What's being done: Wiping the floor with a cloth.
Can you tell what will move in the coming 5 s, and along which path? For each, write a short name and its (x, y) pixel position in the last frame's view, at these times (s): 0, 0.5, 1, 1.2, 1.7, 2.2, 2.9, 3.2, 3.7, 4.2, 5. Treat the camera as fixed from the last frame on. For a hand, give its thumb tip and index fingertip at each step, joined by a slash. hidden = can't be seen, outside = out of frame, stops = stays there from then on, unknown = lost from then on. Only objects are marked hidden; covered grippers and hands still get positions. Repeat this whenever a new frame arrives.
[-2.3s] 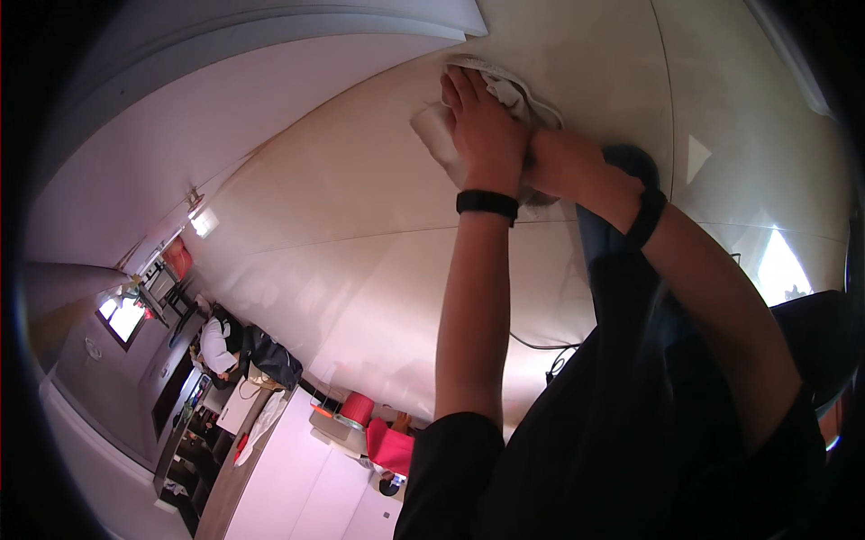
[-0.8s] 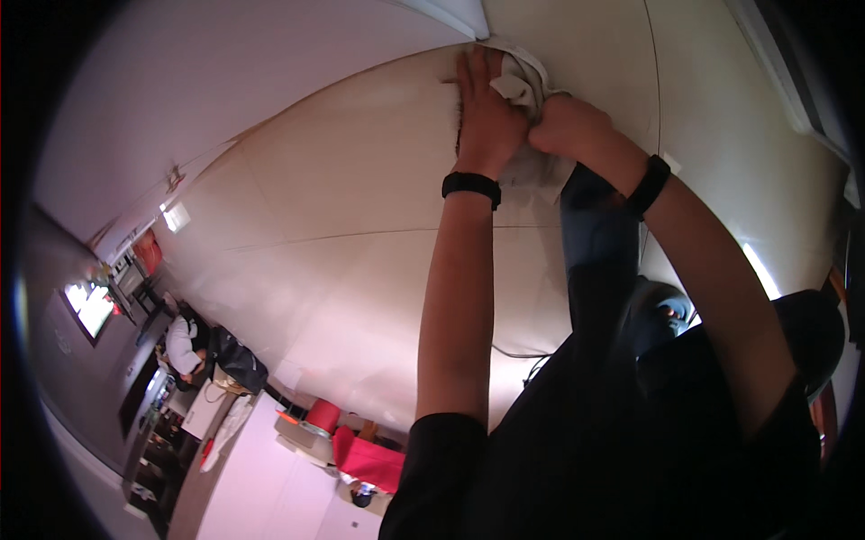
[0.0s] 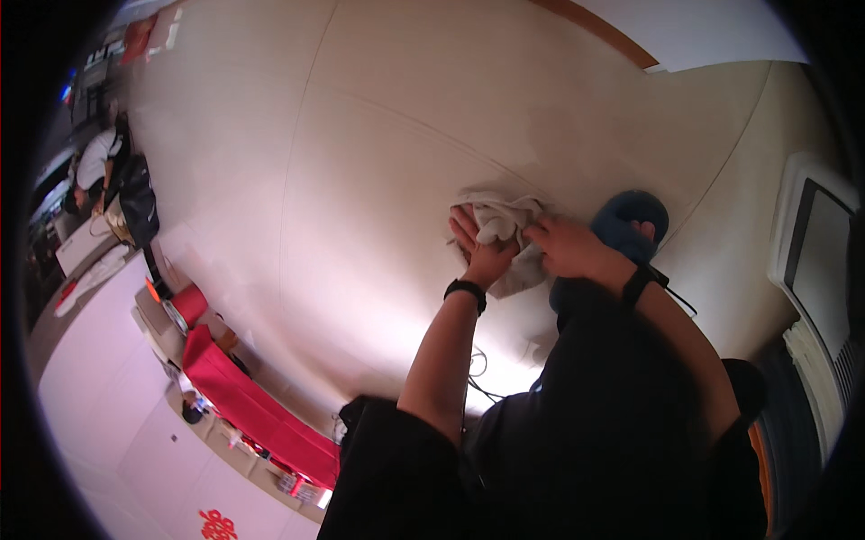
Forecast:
light gray cleaning cloth: (507, 229) (515, 230) (515, 229) (514, 192) (520, 226) (520, 249) (524, 223) (538, 216) (523, 229) (540, 217) (533, 211)
left hand: (516, 243)/(486, 206) (523, 242)/(495, 200) (527, 240)/(493, 199) (513, 204)/(485, 156) (527, 245)/(523, 210) (530, 269)/(516, 229) (524, 238)/(502, 188) (530, 237)/(543, 190) (528, 234)/(477, 211) (535, 228)/(543, 193) (530, 221)/(514, 205)
right hand: (549, 255)/(529, 231) (568, 253)/(547, 234) (564, 248)/(547, 229) (557, 222)/(541, 201) (562, 249)/(558, 228) (554, 269)/(552, 242) (552, 258)/(557, 237) (553, 260)/(558, 243) (554, 252)/(558, 235) (557, 261)/(562, 255) (554, 256)/(561, 244)

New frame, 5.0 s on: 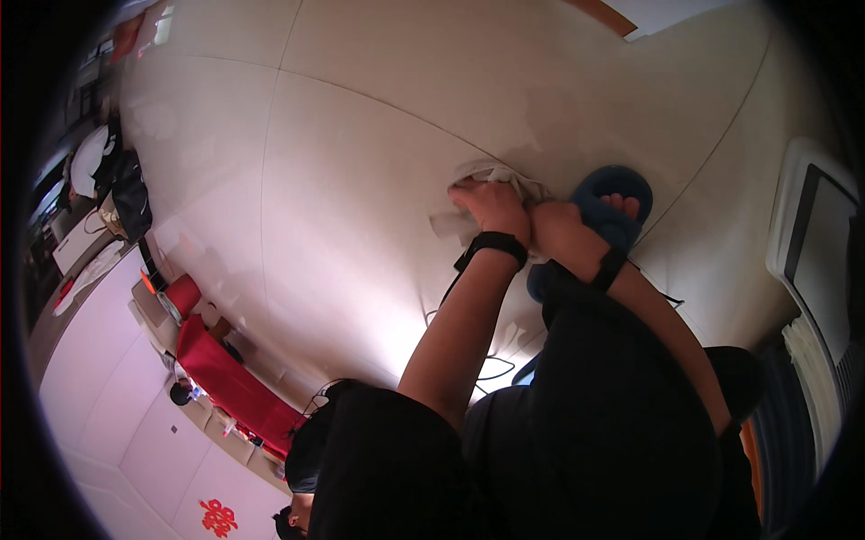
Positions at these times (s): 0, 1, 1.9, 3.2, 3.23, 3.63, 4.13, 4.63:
light gray cleaning cloth: (503, 186) (505, 202) (511, 182) (492, 165) (492, 166) (492, 167) (495, 163) (510, 198)
left hand: (499, 197)/(482, 182) (520, 200)/(523, 186) (509, 177)/(515, 175) (472, 154)/(467, 147) (472, 155)/(466, 148) (485, 151)/(476, 143) (501, 147)/(501, 148) (510, 188)/(515, 198)
right hand: (526, 234)/(535, 221) (530, 206)/(534, 187) (528, 176)/(522, 152) (516, 194)/(521, 166) (516, 193)/(522, 166) (515, 191)/(521, 162) (517, 185)/(523, 156) (528, 200)/(526, 171)

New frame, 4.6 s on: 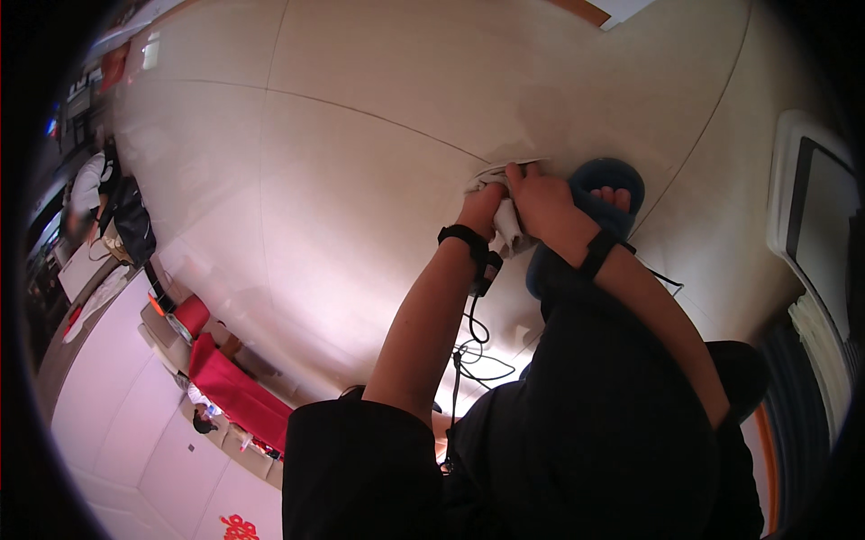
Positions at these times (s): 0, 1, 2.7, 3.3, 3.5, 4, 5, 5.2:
light gray cleaning cloth: (504, 198) (499, 194) (475, 169) (471, 166) (469, 163) stops
left hand: (503, 189)/(509, 197) (498, 187)/(501, 189) (459, 161)/(458, 150) (472, 160)/(472, 152) (476, 152)/(475, 147) (477, 140)/(479, 138) stops
right hand: (522, 199)/(518, 170) (514, 188)/(514, 169) (508, 188)/(522, 166) (508, 185)/(520, 167) stops

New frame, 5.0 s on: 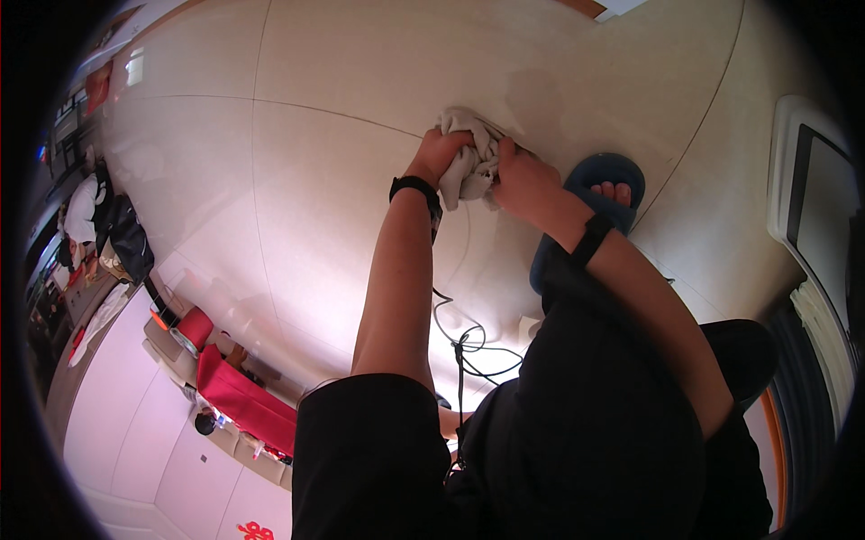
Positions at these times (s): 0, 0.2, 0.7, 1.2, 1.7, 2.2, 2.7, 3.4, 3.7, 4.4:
light gray cleaning cloth: (472, 158) (472, 159) (472, 159) (473, 159) (471, 158) (470, 160) (480, 212) (488, 206) stops
left hand: (474, 136)/(476, 132) (475, 137)/(476, 134) (476, 138)/(476, 134) (476, 139)/(477, 136) (473, 138)/(475, 134) (470, 138)/(473, 138) (467, 199)/(477, 198) (478, 192)/(482, 198) (484, 192)/(480, 198) (485, 190)/(477, 196)
right hand: (503, 179)/(512, 154) (504, 180)/(512, 155) (501, 183)/(513, 155) (500, 182)/(511, 154) (499, 183)/(511, 154) (501, 183)/(508, 154) (508, 216)/(501, 182) (509, 212)/(504, 184) stops

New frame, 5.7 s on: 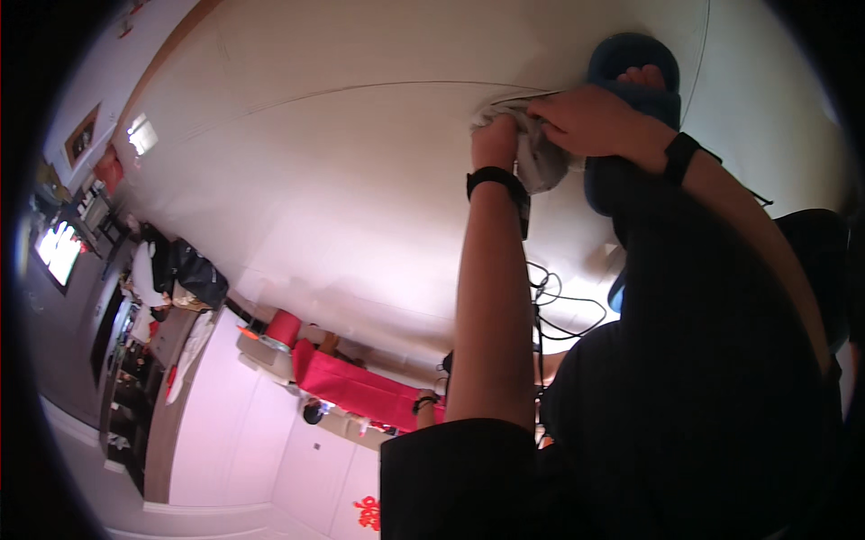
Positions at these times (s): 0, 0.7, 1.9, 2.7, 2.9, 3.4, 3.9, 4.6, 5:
left hand: (502, 121)/(509, 129) (511, 122)/(517, 119) (508, 128)/(515, 133) (516, 126)/(519, 135) (516, 123)/(520, 134) (515, 118)/(519, 131) (516, 136)/(521, 129) (518, 127)/(524, 132) (517, 119)/(521, 135)
right hand: (549, 128)/(539, 114) (551, 128)/(546, 113) (549, 131)/(542, 123) (558, 126)/(550, 121) (559, 127)/(550, 121) (557, 127)/(548, 120) (555, 125)/(550, 121) stops

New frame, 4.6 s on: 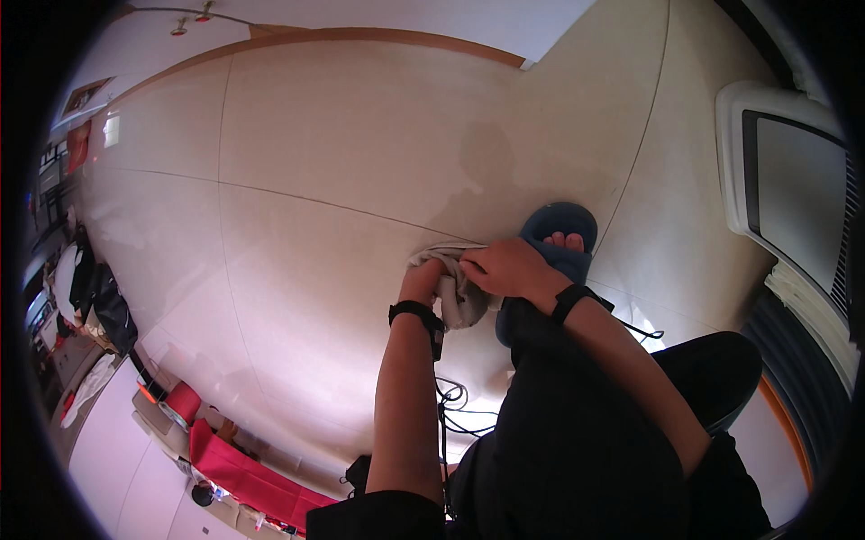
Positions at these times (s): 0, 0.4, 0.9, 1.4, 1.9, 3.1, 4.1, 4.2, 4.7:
light gray cleaning cloth: (456, 281) (456, 283) (456, 283) (457, 282) (460, 274) (487, 204) (570, 141) (544, 161) (526, 161)
left hand: (446, 267)/(449, 271) (446, 261)/(447, 273) (447, 263)/(445, 272) (446, 261)/(447, 269) (447, 258)/(450, 265) (465, 200)/(461, 210) (563, 180)/(571, 148) (531, 212)/(538, 165) (524, 229)/(507, 157)
right hand: (472, 267)/(474, 266) (472, 268)/(476, 267) (473, 267)/(475, 267) (474, 269)/(473, 265) (484, 265)/(473, 253) (552, 256)/(531, 213) (556, 200)/(565, 169) (541, 228)/(540, 194) (538, 215)/(526, 193)

